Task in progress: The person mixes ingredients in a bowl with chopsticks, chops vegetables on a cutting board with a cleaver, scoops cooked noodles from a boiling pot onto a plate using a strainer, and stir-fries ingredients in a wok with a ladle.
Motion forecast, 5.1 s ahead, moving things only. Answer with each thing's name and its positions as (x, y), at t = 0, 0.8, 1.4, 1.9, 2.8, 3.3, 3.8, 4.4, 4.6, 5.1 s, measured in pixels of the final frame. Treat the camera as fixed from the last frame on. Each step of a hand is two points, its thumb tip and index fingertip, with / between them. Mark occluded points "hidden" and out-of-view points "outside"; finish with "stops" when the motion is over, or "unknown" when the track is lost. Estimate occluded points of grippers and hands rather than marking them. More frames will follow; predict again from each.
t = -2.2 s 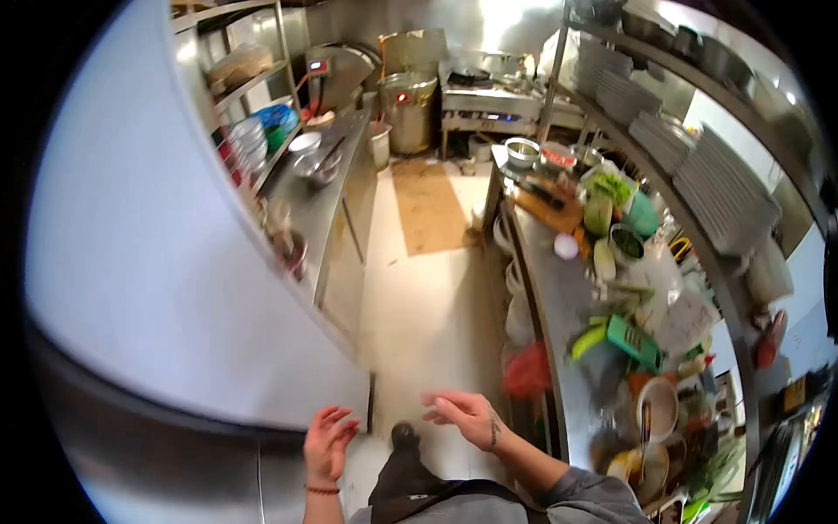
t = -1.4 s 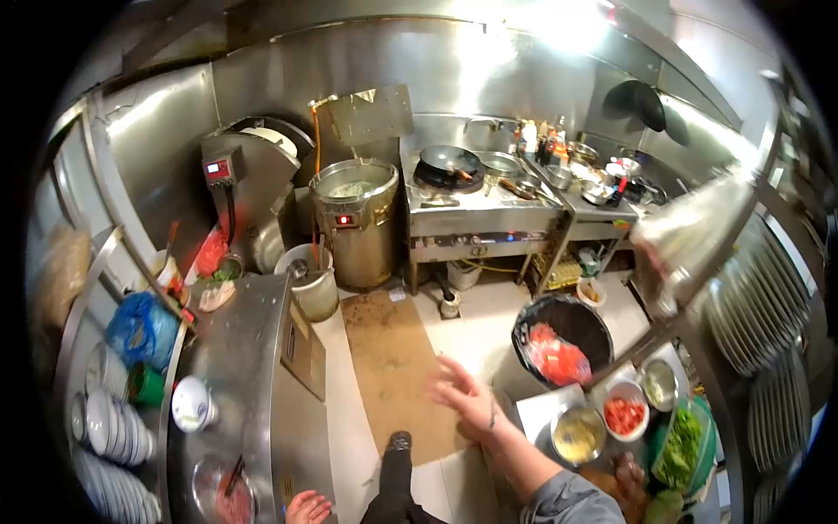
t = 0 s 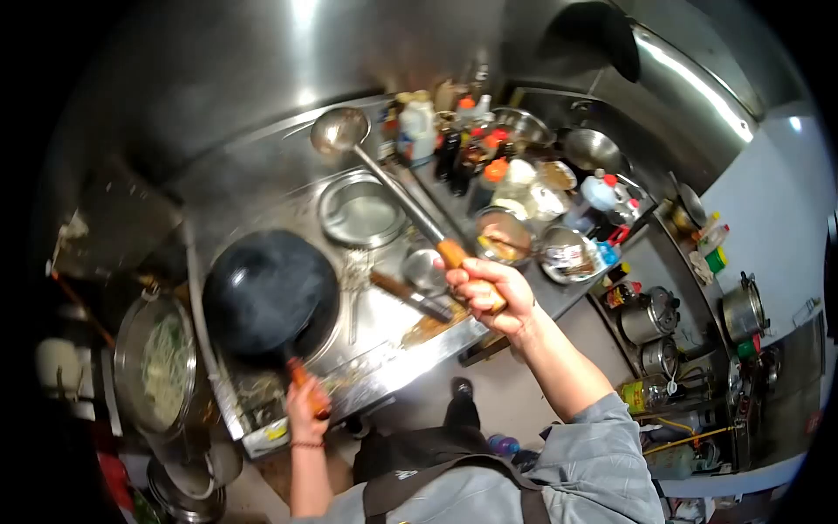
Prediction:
long steel ladle with wooden grip: (397, 194) (544, 136) (559, 142) (566, 119) (337, 324) (328, 296) (330, 305) stops
steel mixing bowl of egg: (501, 237) (501, 237) (501, 237) (501, 237) (501, 237) (501, 237) (501, 237) (521, 297) (562, 352) (559, 394)
pair of dark chopsticks: (511, 245) (511, 245) (511, 245) (511, 245) (511, 245) (511, 245) (511, 245) (536, 280) (572, 329) (563, 408)
raw meat pieces: hidden (494, 240) (494, 240) (494, 240) (494, 240) (494, 240) (494, 240) (504, 291) (549, 362) (558, 394)
left hand: (318, 382)/(311, 383) (349, 370)/(347, 367) (358, 373)/(352, 369) (357, 386)/(347, 383) (332, 370)/(325, 373) (405, 424)/(424, 414) (512, 308)/(505, 303) (528, 330)/(515, 321) (574, 377)/(561, 374) (575, 399)/(567, 405)
right hand: (464, 270)/(442, 273) (548, 139)/(552, 142) (584, 146)/(568, 149) (611, 126)/(592, 133) (408, 344)/(403, 348) (406, 328)/(397, 313) (537, 275)/(532, 246) (574, 273)/(571, 267) (592, 326)/(589, 324) (596, 390)/(590, 393)

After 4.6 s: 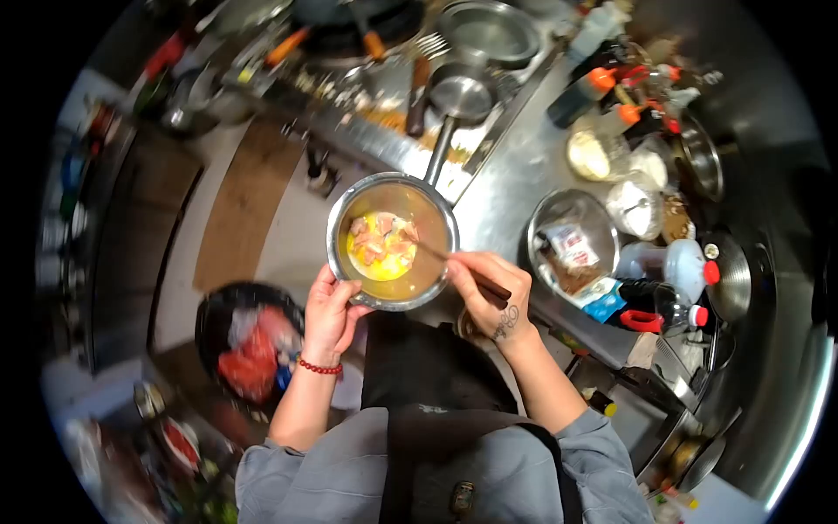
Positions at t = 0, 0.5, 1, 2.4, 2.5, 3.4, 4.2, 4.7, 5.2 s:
steel mixing bowl of egg: (392, 241) (398, 338) (439, 323) (436, 325) (416, 330) (258, 233) (175, 108) (230, 9) outside
pair of dark chopsticks: (452, 265) (385, 354) (427, 342) (426, 336) (419, 330) (271, 218) (194, 80) outside outside
raw meat pieces: (382, 240) (403, 342) (438, 318) (436, 323) (417, 327) (258, 232) (175, 117) (233, 12) outside
left hand: (360, 281)/(360, 257) (396, 364)/(387, 355) (433, 340)/(428, 332) (423, 344)/(421, 339) (399, 349)/(400, 345) (250, 282)/(244, 263) (164, 141)/(162, 133) (209, 31)/(212, 23) outside
right hand: (448, 271)/(448, 261) (409, 385)/(399, 374) (524, 303)/(521, 306) (434, 366)/(427, 361) (425, 349)/(422, 345) (253, 212)/(257, 215) (186, 69)/(191, 74) outside outside

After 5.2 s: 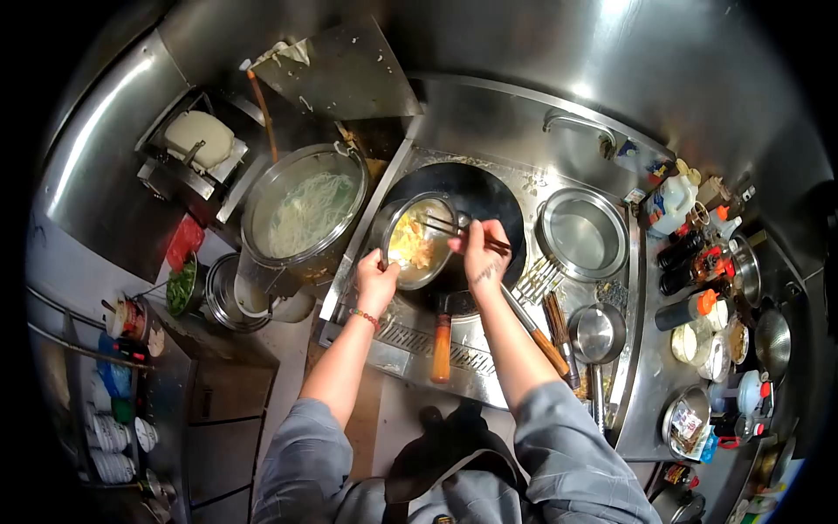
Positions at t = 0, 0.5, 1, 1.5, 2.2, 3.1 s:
steel mixing bowl of egg: (419, 241) (435, 222) (419, 227) (396, 219) (385, 222) (652, 378)
pair of dark chopsticks: (458, 231) (466, 233) (465, 250) (412, 254) (413, 264) (653, 419)
raw meat pieces: (411, 242) (429, 242) (436, 249) hidden hidden (468, 290)
left hand: (397, 261)/(391, 267) (411, 243)/(405, 247) (393, 242)/(391, 245) (373, 240)/(364, 245) (364, 244)/(355, 252) (635, 390)/(634, 378)
right hand: (474, 227)/(470, 237) (473, 222)/(470, 230) (465, 242)/(463, 250) (430, 253)/(428, 259) (423, 262)/(420, 263) (653, 448)/(663, 409)

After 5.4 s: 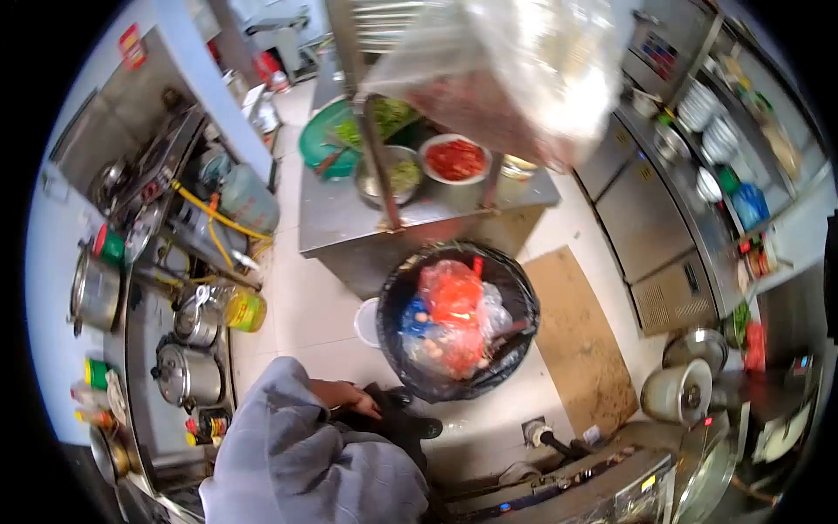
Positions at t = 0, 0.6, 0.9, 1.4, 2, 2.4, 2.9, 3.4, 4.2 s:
clear plastic tub of chopped greens: (371, 124) (371, 124) (382, 124) (337, 105) (342, 87) stops
cleaver: (331, 160) (331, 160) (331, 160) (331, 160) (360, 141) (334, 131) (356, 117) (358, 104) (361, 115)
carrot piece: hidden hidden hidden hidden (398, 105) (388, 115) (361, 119) stops

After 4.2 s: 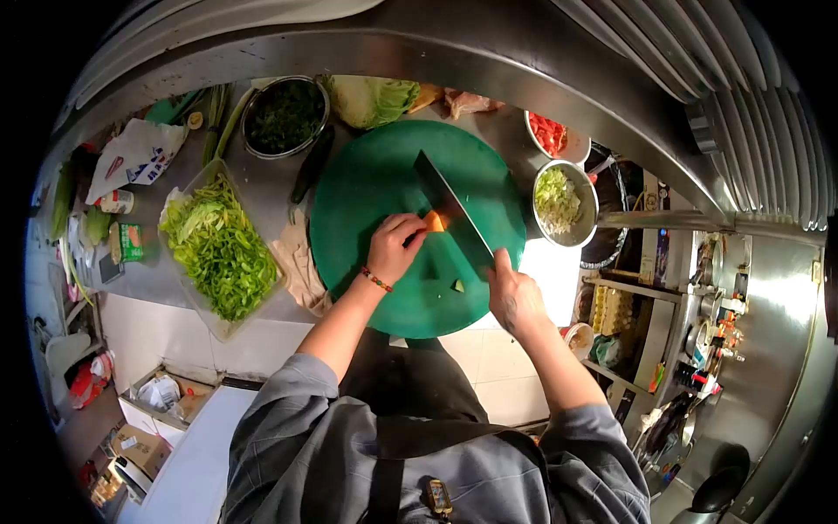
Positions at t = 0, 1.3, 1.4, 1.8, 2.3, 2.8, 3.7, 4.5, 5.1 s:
cleaver: (453, 210) (423, 247) (416, 256) (391, 250) (367, 236) (414, 235) (414, 252) (437, 238) (480, 230)
cucumber: (313, 164) (388, 255) (384, 253) (377, 255) (383, 252) (398, 246) (397, 241) (426, 236) (423, 245)
left hand: (422, 232)/(422, 225) (365, 260)/(373, 249) (364, 260)/(370, 250) (355, 260)/(361, 252) (348, 258)/(353, 252) (379, 271)/(390, 258) (378, 259)/(390, 249) (407, 255)/(411, 242) (407, 263)/(418, 239)
right hand: (486, 272)/(495, 261) (488, 298)/(491, 283) (482, 302)/(484, 290) (465, 295)/(461, 284) (420, 295)/(427, 284) (484, 289)/(486, 279) (473, 310)/(475, 301) (499, 290)/(499, 279) (524, 294)/(526, 276)

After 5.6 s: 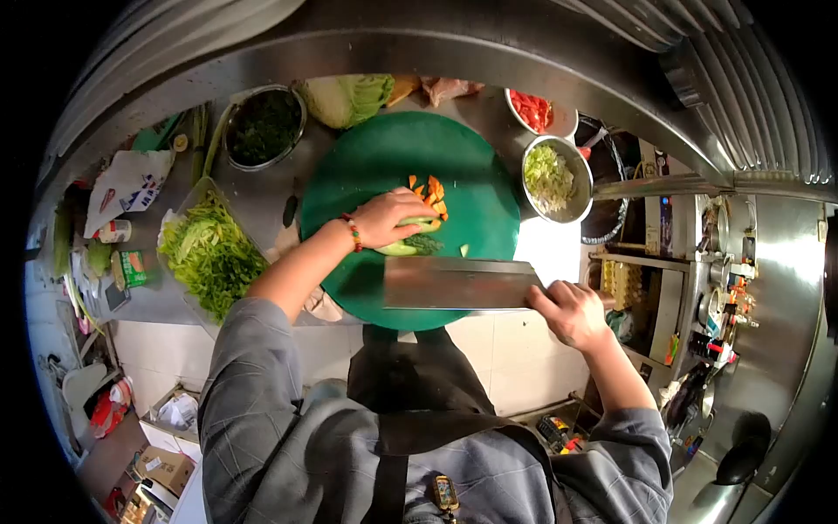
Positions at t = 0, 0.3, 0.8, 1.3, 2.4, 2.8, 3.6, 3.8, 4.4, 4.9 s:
cleaver: (458, 283) (468, 249) (432, 240) (406, 251) (450, 294) (507, 277) (486, 284) (468, 260) (579, 274) (724, 264)
carrot piece: (431, 195) (431, 195) (431, 195) (431, 195) (431, 195) (431, 195) (453, 213) (457, 230) (563, 265) (717, 244)
cucumber: (414, 238) (421, 244) (404, 256) (403, 257) (421, 242) (421, 242) (457, 244) (471, 249) (598, 300) (727, 270)
left hand: (414, 235)/(433, 223) (418, 261)/(412, 230) (403, 276)/(401, 259) (392, 285)/(389, 270) (417, 290)/(438, 273) (390, 309)/(397, 237) (458, 261)/(475, 216) (477, 263)/(482, 224) (611, 284)/(610, 254) (729, 252)/(730, 241)
right hand: (543, 303)/(532, 289) (509, 315)/(514, 301) (476, 302)/(480, 283) (450, 308)/(455, 297) (492, 321)/(486, 305) (512, 327)/(511, 341) (476, 328)/(474, 338) (445, 306)/(445, 309) (569, 332)/(565, 334) (712, 282)/(709, 284)

